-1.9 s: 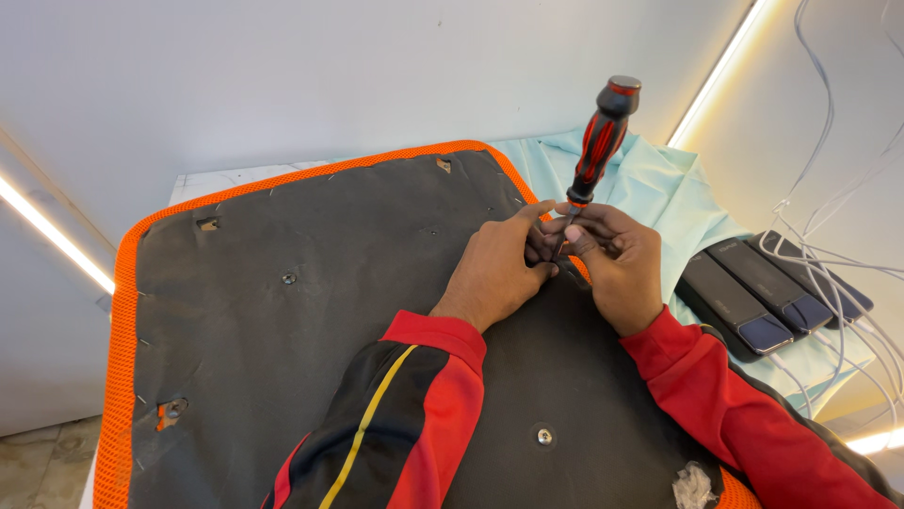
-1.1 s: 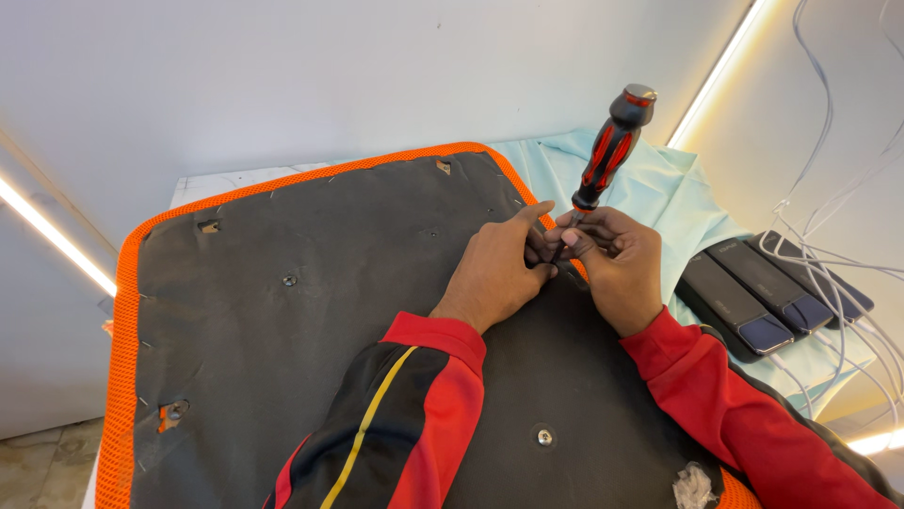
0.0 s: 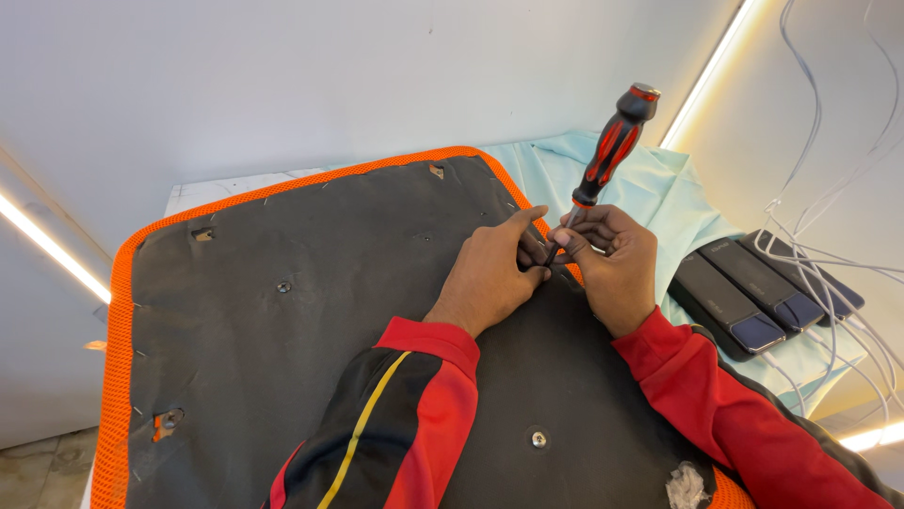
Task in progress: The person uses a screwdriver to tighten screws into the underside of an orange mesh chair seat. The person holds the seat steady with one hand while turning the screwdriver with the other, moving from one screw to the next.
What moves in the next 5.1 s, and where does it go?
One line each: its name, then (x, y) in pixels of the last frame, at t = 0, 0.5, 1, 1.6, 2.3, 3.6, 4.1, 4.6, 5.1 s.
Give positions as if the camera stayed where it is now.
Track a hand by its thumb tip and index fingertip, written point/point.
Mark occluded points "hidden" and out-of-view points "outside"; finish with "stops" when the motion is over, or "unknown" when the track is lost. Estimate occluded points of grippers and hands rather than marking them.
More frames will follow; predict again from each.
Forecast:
red and black screwdriver: (605, 165) (604, 171) (628, 167) (575, 180) (492, 185) (340, 185) (332, 189) (337, 181) (318, 188)
orange mesh chair seat with black underside: (376, 345) (376, 345) (376, 345) (376, 345) (396, 379) (458, 369) stops
left hand: (546, 271)/(547, 208) (545, 272)/(544, 207) (543, 273)/(547, 211) (461, 292)/(419, 235) (251, 312)/(139, 283) (334, 297)/(331, 293) (326, 299)/(331, 293) (324, 297)/(329, 287) (336, 299)/(331, 291)
right hand: (560, 233)/(568, 219) (563, 233)/(561, 224) (574, 220)/(586, 215) (523, 222)/(527, 227) (449, 220)/(450, 228) (325, 260)/(329, 250) (326, 267)/(340, 258) (336, 258)/(324, 257) (329, 267)/(321, 258)

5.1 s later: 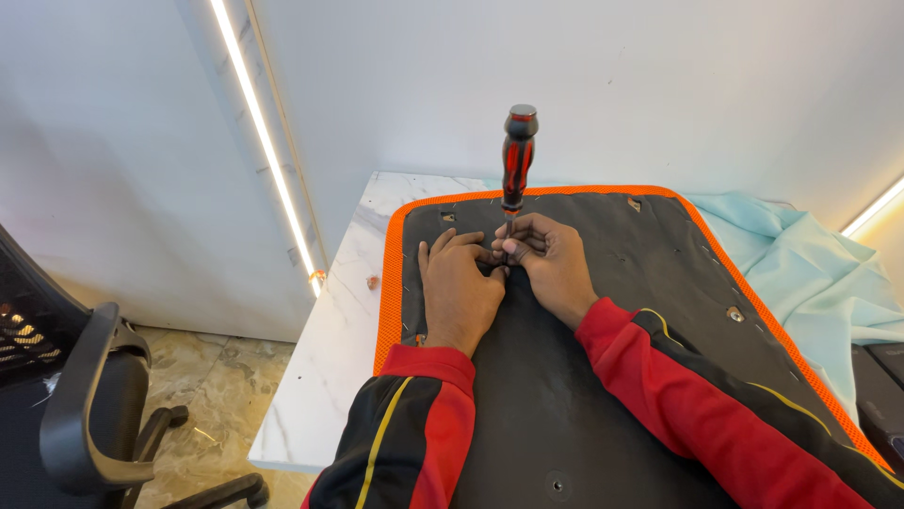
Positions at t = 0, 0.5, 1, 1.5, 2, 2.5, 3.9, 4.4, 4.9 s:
red and black screwdriver: (516, 177) (520, 174) (536, 171) (513, 183) (510, 181) (518, 174) (523, 168) (533, 164) (528, 161)

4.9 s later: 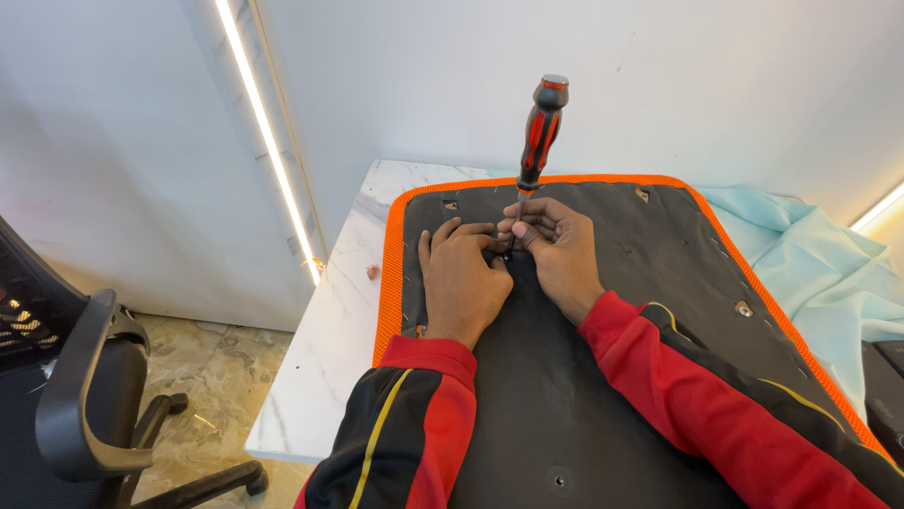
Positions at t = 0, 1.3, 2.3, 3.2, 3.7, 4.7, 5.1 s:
red and black screwdriver: (535, 153) (443, 229) (517, 293) (534, 154) (553, 153) (532, 157) (530, 144)
right hand: (515, 223)/(509, 209) (508, 234)/(501, 232) (514, 256)/(506, 239) (518, 236)/(504, 207) (514, 228)/(510, 209) (503, 224)/(505, 211) (505, 217)/(504, 204)

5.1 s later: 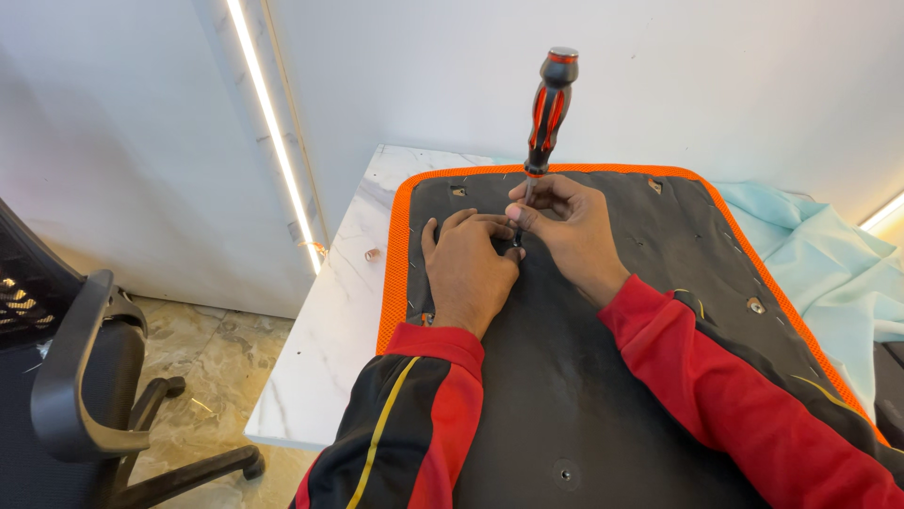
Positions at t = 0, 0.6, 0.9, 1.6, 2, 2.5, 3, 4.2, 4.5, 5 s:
red and black screwdriver: (544, 134) (543, 139) (523, 137) (543, 133) (550, 127) (569, 133) (556, 132) (555, 126) (565, 137) (551, 132)
right hand: (515, 208)/(514, 195) (523, 205)/(522, 185) (514, 208)/(519, 186) (521, 208)/(517, 189) (521, 207)/(522, 183) (526, 202)/(527, 176) (521, 209)/(525, 198) (533, 206)/(519, 184) (527, 210)/(521, 187) (516, 211)/(518, 201)

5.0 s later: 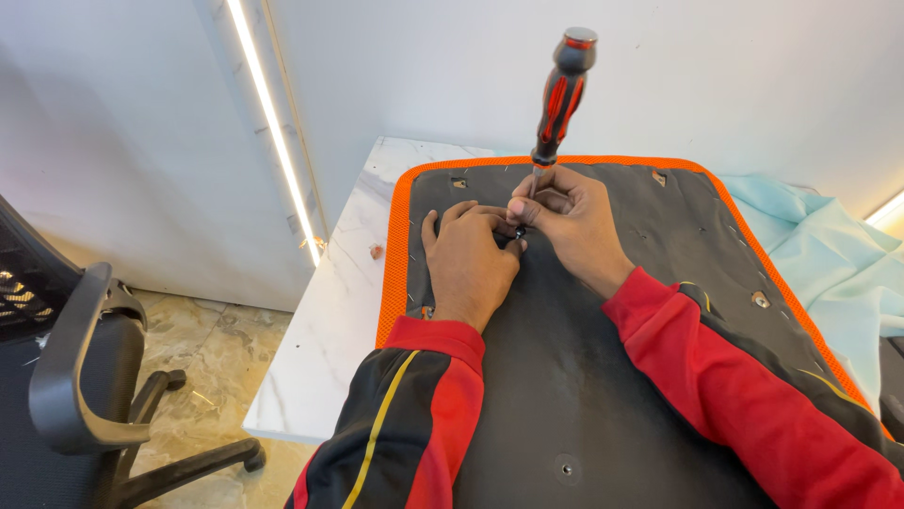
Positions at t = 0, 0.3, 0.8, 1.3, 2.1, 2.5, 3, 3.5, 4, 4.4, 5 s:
red and black screwdriver: (554, 124) (559, 122) (533, 119) (547, 117) (584, 125) (577, 118) (583, 124) (569, 116) (583, 120) (568, 117) (552, 110)
right hand: (517, 205)/(519, 194) (525, 203)/(520, 176) (528, 197)/(518, 188) (530, 197)/(527, 185) (538, 194)/(533, 183) (540, 194)/(532, 178) (539, 197)/(530, 176) (535, 197)/(529, 175) (544, 193)/(537, 165) (538, 193)/(530, 169) (535, 190)/(524, 177)

